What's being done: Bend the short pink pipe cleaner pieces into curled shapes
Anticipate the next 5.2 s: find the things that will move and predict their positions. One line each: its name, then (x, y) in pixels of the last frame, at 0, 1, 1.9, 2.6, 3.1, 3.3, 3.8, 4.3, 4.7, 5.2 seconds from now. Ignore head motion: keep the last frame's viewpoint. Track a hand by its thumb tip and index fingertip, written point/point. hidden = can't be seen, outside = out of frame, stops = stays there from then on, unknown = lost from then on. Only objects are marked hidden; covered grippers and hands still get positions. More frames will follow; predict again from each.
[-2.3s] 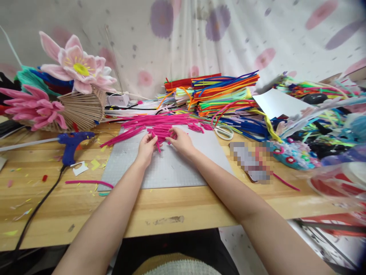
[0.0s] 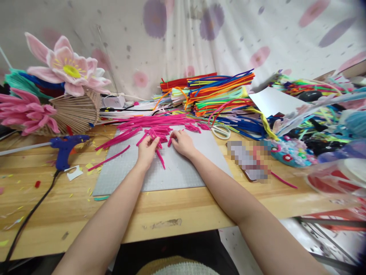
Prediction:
short pink pipe cleaner bunch: (158, 142) (160, 144) (164, 143) (162, 141) (155, 140) (155, 141) (153, 140) (150, 145) (150, 145) (155, 139)
left hand: (161, 137)/(160, 139) (164, 139)/(161, 140) (166, 141)/(162, 145) (161, 134)/(161, 139) (150, 129)/(150, 132) (147, 129)/(146, 133) (146, 128)/(150, 128) (140, 134)/(143, 133) (137, 133)/(142, 133) (156, 134)/(157, 136)
right hand: (171, 140)/(170, 138) (169, 135)/(172, 132) (169, 137)/(172, 133) (166, 141)/(161, 135) (161, 143)/(159, 147) (162, 145)/(164, 150) (159, 149)/(163, 154) (156, 153)/(160, 157) (157, 153)/(160, 156) (159, 150)/(162, 155)

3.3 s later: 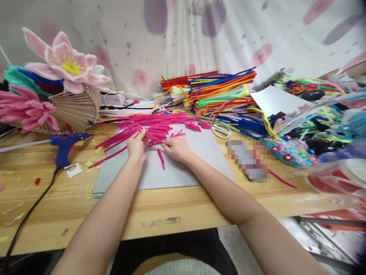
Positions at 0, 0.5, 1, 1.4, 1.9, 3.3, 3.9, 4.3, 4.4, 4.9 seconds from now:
short pink pipe cleaner bunch: (154, 140) (153, 139) (150, 143) (150, 143) (155, 137) (154, 137) (156, 142) (163, 146) (164, 145) (168, 142)
left hand: (146, 128)/(145, 131) (146, 126)/(150, 127) (140, 132)/(143, 131) (137, 131)/(142, 131) (156, 133)/(157, 135) (153, 132)/(151, 134) (160, 139)/(156, 140) (168, 146)/(164, 145) (167, 147)/(166, 143) (164, 149)/(168, 141)
right hand: (162, 144)/(164, 149) (158, 148)/(163, 152) (155, 151)/(160, 156) (157, 151)/(160, 155) (158, 148)/(162, 153) (155, 148)/(161, 154) (170, 138)/(165, 131) (176, 133)/(178, 129) (180, 131)/(183, 127) (184, 130)/(186, 127)

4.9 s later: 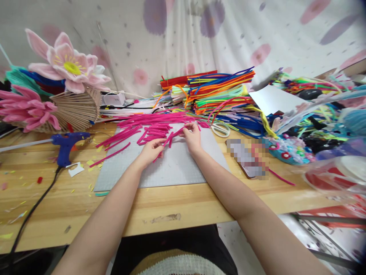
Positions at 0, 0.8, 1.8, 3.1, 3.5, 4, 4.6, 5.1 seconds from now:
left hand: (164, 148)/(168, 140) (166, 143)/(164, 139) (167, 142)/(165, 143) (166, 137)/(163, 141) (167, 139)/(161, 144) (164, 137)/(162, 142) (162, 137)/(161, 141) (167, 140)/(164, 142)
right hand: (184, 129)/(185, 126) (175, 134)/(178, 127) (178, 132)/(177, 129) (170, 131)/(167, 133) (177, 125)/(174, 128) (171, 132)/(169, 130) (173, 128)/(173, 128) (177, 127)/(179, 129)

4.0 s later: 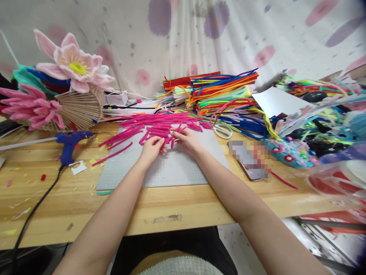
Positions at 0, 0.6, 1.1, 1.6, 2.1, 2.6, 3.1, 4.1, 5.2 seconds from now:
left hand: (167, 137)/(164, 142) (165, 137)/(164, 141) (169, 140)/(166, 142) (172, 143)/(169, 145) (171, 147)/(172, 147) (176, 144)/(171, 150) (173, 141)/(168, 146) unknown
right hand: (174, 133)/(172, 131) (176, 129)/(175, 128) (179, 127)/(182, 129) (180, 127)/(184, 131) (177, 128)/(183, 132) (174, 127)/(181, 133) (168, 126)/(175, 129) (169, 124)/(177, 129) (169, 123)/(172, 126)

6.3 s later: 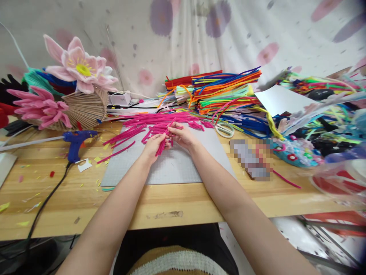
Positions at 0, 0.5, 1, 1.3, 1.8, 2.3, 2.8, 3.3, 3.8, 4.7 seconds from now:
short pink pipe cleaner bunch: (163, 143) (158, 143) (159, 142) (162, 141) (164, 139) (162, 142) (168, 137) (163, 137) (158, 142) (173, 141)
left hand: (166, 134)/(167, 137) (161, 135)/(163, 136) (162, 136)/(163, 136) (167, 135)/(165, 138) (168, 136)/(167, 138) (164, 137)/(166, 138) (167, 140)/(167, 142) (165, 132)/(164, 133) (158, 132)/(155, 134) (152, 129)/(147, 118)
right hand: (168, 129)/(172, 128) (164, 135)/(165, 133) (161, 132)/(165, 134) (164, 132)/(168, 133) (169, 125)/(171, 115) (164, 133)/(167, 135) (169, 134)/(170, 136) (165, 130)/(165, 133) (157, 136)/(160, 135) (170, 140)/(170, 142)

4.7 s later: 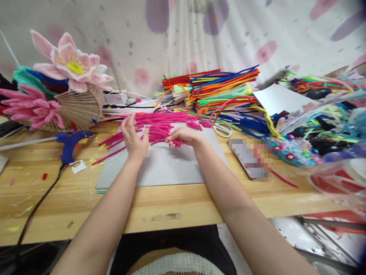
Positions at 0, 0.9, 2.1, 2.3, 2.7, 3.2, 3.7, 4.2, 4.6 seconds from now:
short pink pipe cleaner bunch: (170, 141) (162, 139) (163, 140) (164, 139) (164, 141) (160, 139) (161, 139) (168, 142) (169, 142)
left hand: (148, 129)/(143, 117) (162, 140)/(163, 141) (150, 131)/(159, 136) (158, 131)/(158, 134) (166, 138)/(162, 141) (161, 137)/(156, 142) (159, 138)/(157, 142) (166, 143)/(162, 146) (166, 142)/(165, 143)
right hand: (167, 141)/(167, 142) (157, 134)/(158, 136) (162, 137)/(161, 141) (165, 135)/(165, 140) (160, 136)/(163, 141) (158, 138)/(163, 143) (160, 137)/(166, 143) (166, 140)/(173, 143) (166, 140)/(173, 143)

